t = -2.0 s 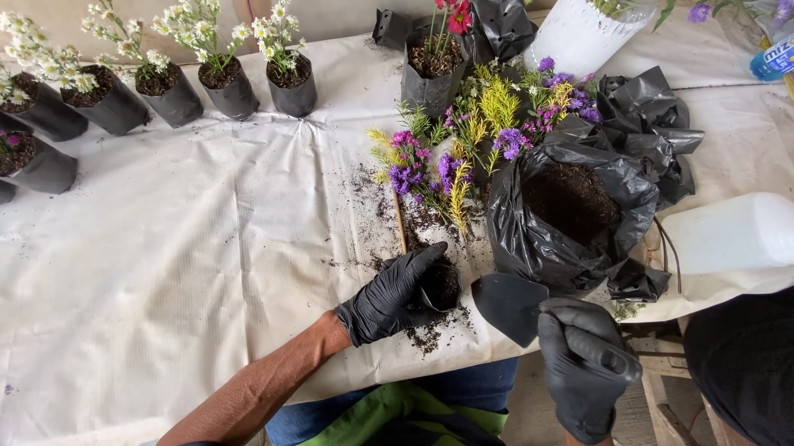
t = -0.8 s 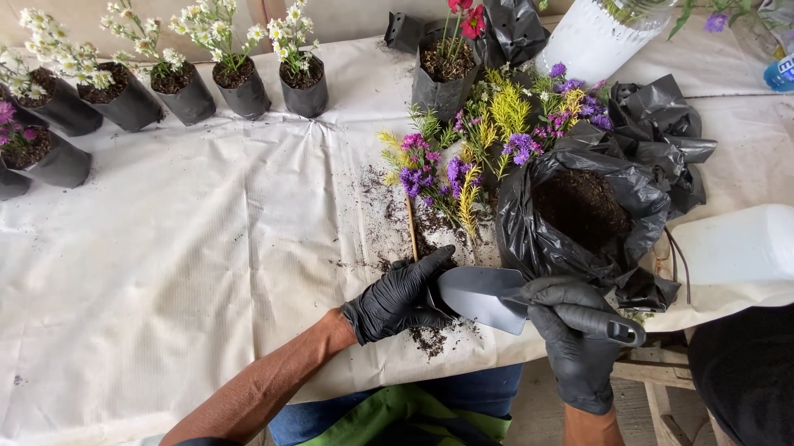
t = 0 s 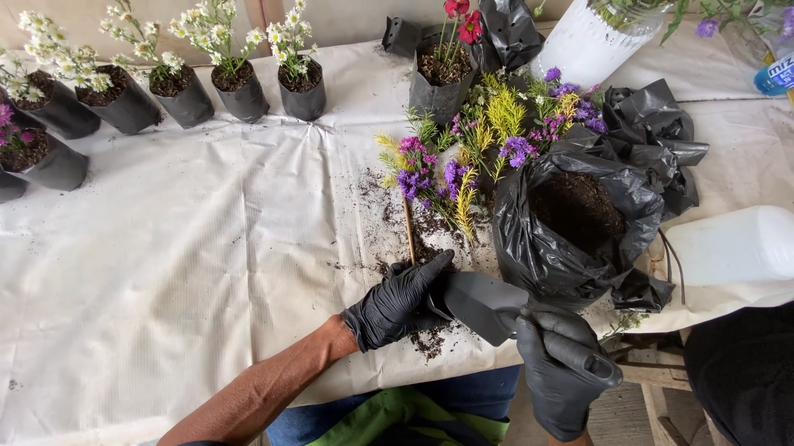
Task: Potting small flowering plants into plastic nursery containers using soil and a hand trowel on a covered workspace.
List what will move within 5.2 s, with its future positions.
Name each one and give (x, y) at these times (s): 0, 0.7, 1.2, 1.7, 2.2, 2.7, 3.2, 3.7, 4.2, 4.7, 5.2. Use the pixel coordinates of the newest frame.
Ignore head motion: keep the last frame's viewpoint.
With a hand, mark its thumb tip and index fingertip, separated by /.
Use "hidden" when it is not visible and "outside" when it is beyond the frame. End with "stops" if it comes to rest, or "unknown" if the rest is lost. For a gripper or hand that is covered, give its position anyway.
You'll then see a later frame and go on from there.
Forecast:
dark hand trowel: (511, 318) (515, 320) (509, 321) (511, 325) (527, 331) (537, 330) (517, 316) (523, 321) (523, 324) (505, 310) (517, 313)
left hand: (449, 259)/(455, 278) (447, 280)/(456, 274) (445, 299)/(458, 270) (435, 324)/(456, 263) (443, 321)/(460, 258) (455, 320)/(453, 256) (443, 322)/(446, 251) (449, 340)/(448, 255) (443, 320)/(449, 256) (450, 328)/(443, 253) (446, 250)/(460, 274)
right hand: (526, 315)/(525, 320) (534, 318)/(537, 331) (525, 316)/(529, 319) (528, 319)/(531, 321) (541, 324)/(546, 332) (553, 326)/(562, 332) (531, 313)/(542, 310) (541, 315)/(552, 318) (540, 316)/(549, 321) (521, 303)/(530, 305) (532, 303)/(533, 309)

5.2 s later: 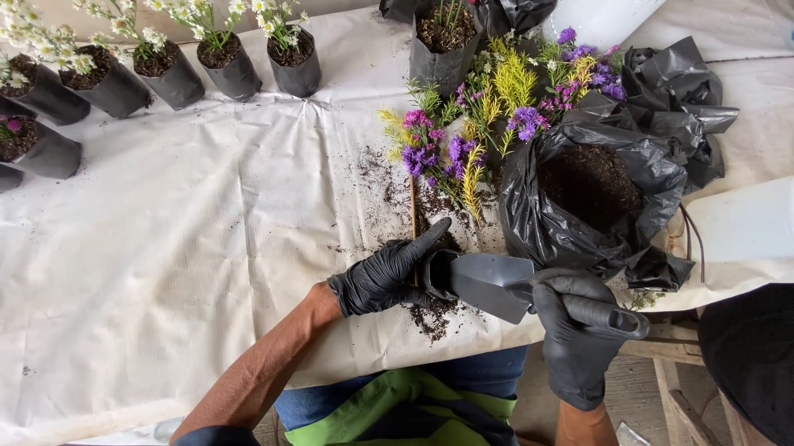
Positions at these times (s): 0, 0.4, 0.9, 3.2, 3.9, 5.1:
dark hand trowel: (521, 292) (547, 299) (544, 302) (642, 249) (628, 199) (639, 216)
left hand: (445, 228)/(461, 252) (446, 282)/(452, 256) (442, 311)/(448, 264) (431, 264)/(431, 233) (420, 262)/(427, 233) (419, 260)/(427, 244)
right hand: (537, 282)/(537, 288) (564, 290)/(576, 298) (561, 293)/(574, 300) (625, 245)/(628, 248) (631, 207)/(633, 210) (653, 234)/(666, 223)

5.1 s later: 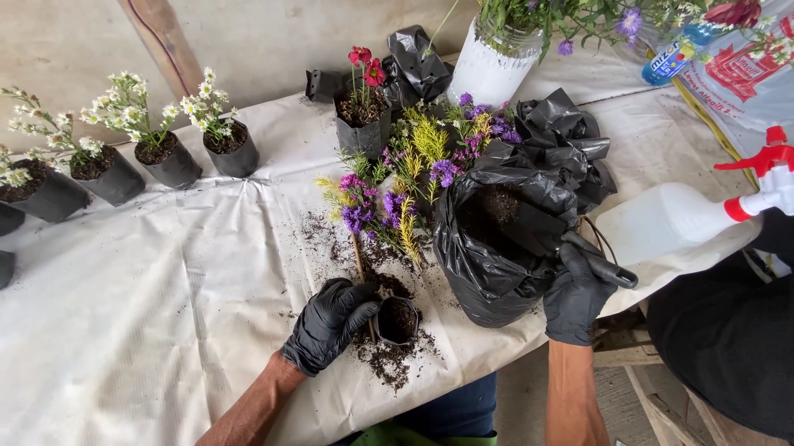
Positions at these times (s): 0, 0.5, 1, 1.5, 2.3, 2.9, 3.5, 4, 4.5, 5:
dark hand trowel: (552, 235) (585, 266) (516, 323) (476, 320) (457, 321) (464, 319) (453, 318) (460, 318) (442, 318) (460, 318)
left hand: (370, 307)/(376, 292) (373, 318)/(375, 282) (400, 347)/(387, 278) stops
right hand: (566, 249)/(574, 238) (611, 280)/(611, 273) (542, 322)/(540, 313) (489, 319)/(484, 310) (468, 326)/(469, 319) (474, 321)/(476, 314) (464, 320)/(469, 307) (476, 318)/(480, 308) (455, 316)/(457, 308) (474, 318)/(480, 305)

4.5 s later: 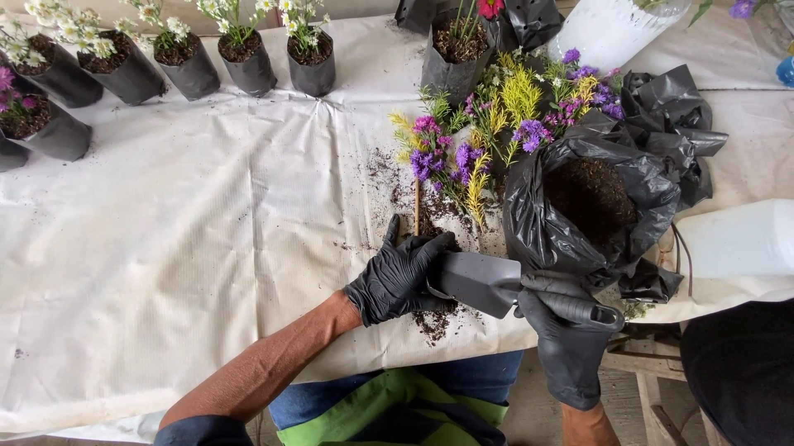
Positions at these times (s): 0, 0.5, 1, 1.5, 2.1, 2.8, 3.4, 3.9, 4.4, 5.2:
dark hand trowel: (509, 289) (523, 293) (521, 291) (533, 290) (512, 276) (513, 279) (518, 282) (542, 298) (551, 290) (513, 279)
small black plastic nursery pot: (438, 279) (441, 275) (440, 273) (439, 273) (442, 270) (439, 268) (439, 267) (444, 262) (436, 258) (435, 270)
left hand: (448, 305)/(450, 236) (449, 304)/(449, 235) (452, 304)/(446, 228) (443, 304)/(445, 226) (456, 292)/(430, 229) (445, 290)/(439, 221) (453, 301)/(440, 219) (437, 268)/(442, 229) (432, 282)/(433, 206) (446, 302)/(442, 221)
right hand: (523, 290)/(527, 283) (538, 296)/(548, 285) (534, 291)/(536, 287) (549, 288)/(554, 283) (529, 276)/(536, 276) (526, 277)/(533, 270) (534, 282)/(542, 276) (551, 300)/(557, 299) (567, 293)/(579, 288) (532, 279)/(536, 277)

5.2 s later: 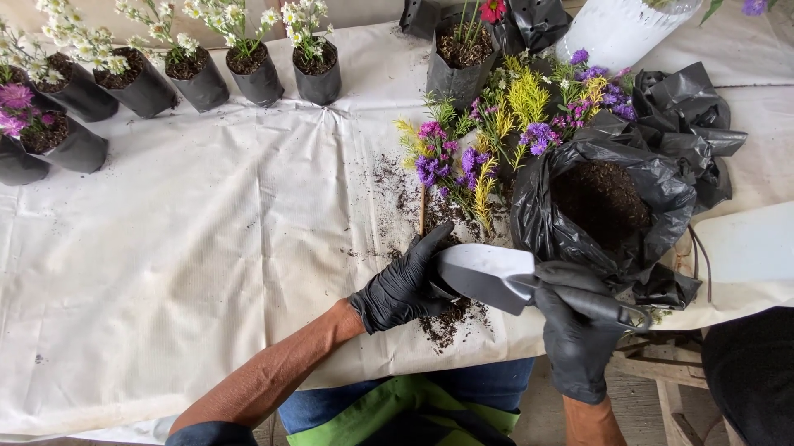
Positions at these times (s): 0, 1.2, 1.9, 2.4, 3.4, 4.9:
dark hand trowel: (521, 285) (528, 327) (518, 304) (551, 312) (639, 233) (689, 269)
left hand: (454, 307)/(448, 226) (450, 314)/(461, 240) (437, 307)/(456, 237) (449, 277)/(463, 259) (453, 318)/(462, 285) (437, 312)/(451, 229)
right hand: (540, 285)/(544, 283) (532, 328)/(538, 332) (530, 307)/(545, 296) (568, 309)/(581, 307) (636, 227)/(653, 230) (719, 281)/(724, 284)

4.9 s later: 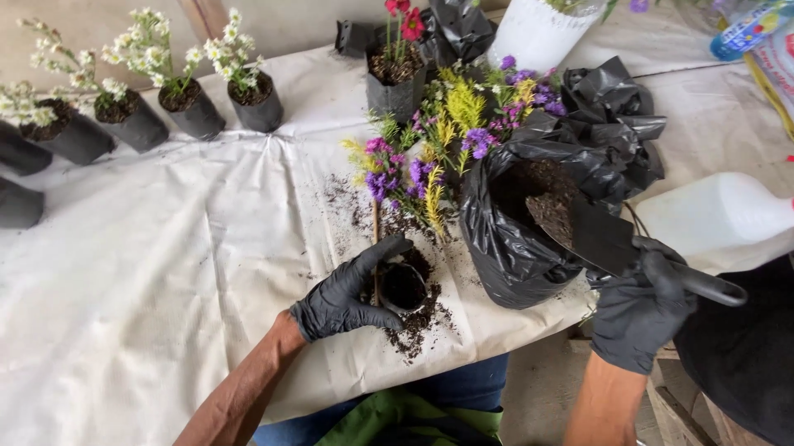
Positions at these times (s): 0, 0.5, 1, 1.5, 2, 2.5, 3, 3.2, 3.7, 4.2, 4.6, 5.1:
dark hand trowel: (623, 250) (526, 293) (490, 291) (483, 299) (484, 294) (476, 304) (494, 308) (483, 311) (506, 319) (479, 313) (486, 310) (467, 309)
left hand: (397, 323)/(401, 240) (405, 320)/(417, 256) (396, 303)/(409, 259) (392, 296)/(408, 282) (382, 285)/(397, 272) (413, 317)/(411, 259) (403, 314)/(415, 258) (413, 317)/(414, 254) (394, 280)/(402, 249) (404, 281)/(413, 254) (409, 263)/(421, 254) (415, 298)/(415, 256)
right hand: (649, 258)/(654, 260) (550, 286)/(551, 282) (501, 285)/(504, 285) (493, 294)/(499, 294) (494, 292)/(503, 286) (487, 302)/(491, 301) (499, 310)/(509, 308) (488, 310)/(495, 312) (520, 323)/(531, 319) (492, 303)/(492, 314) (497, 301)/(499, 308) (482, 305)/(495, 303)

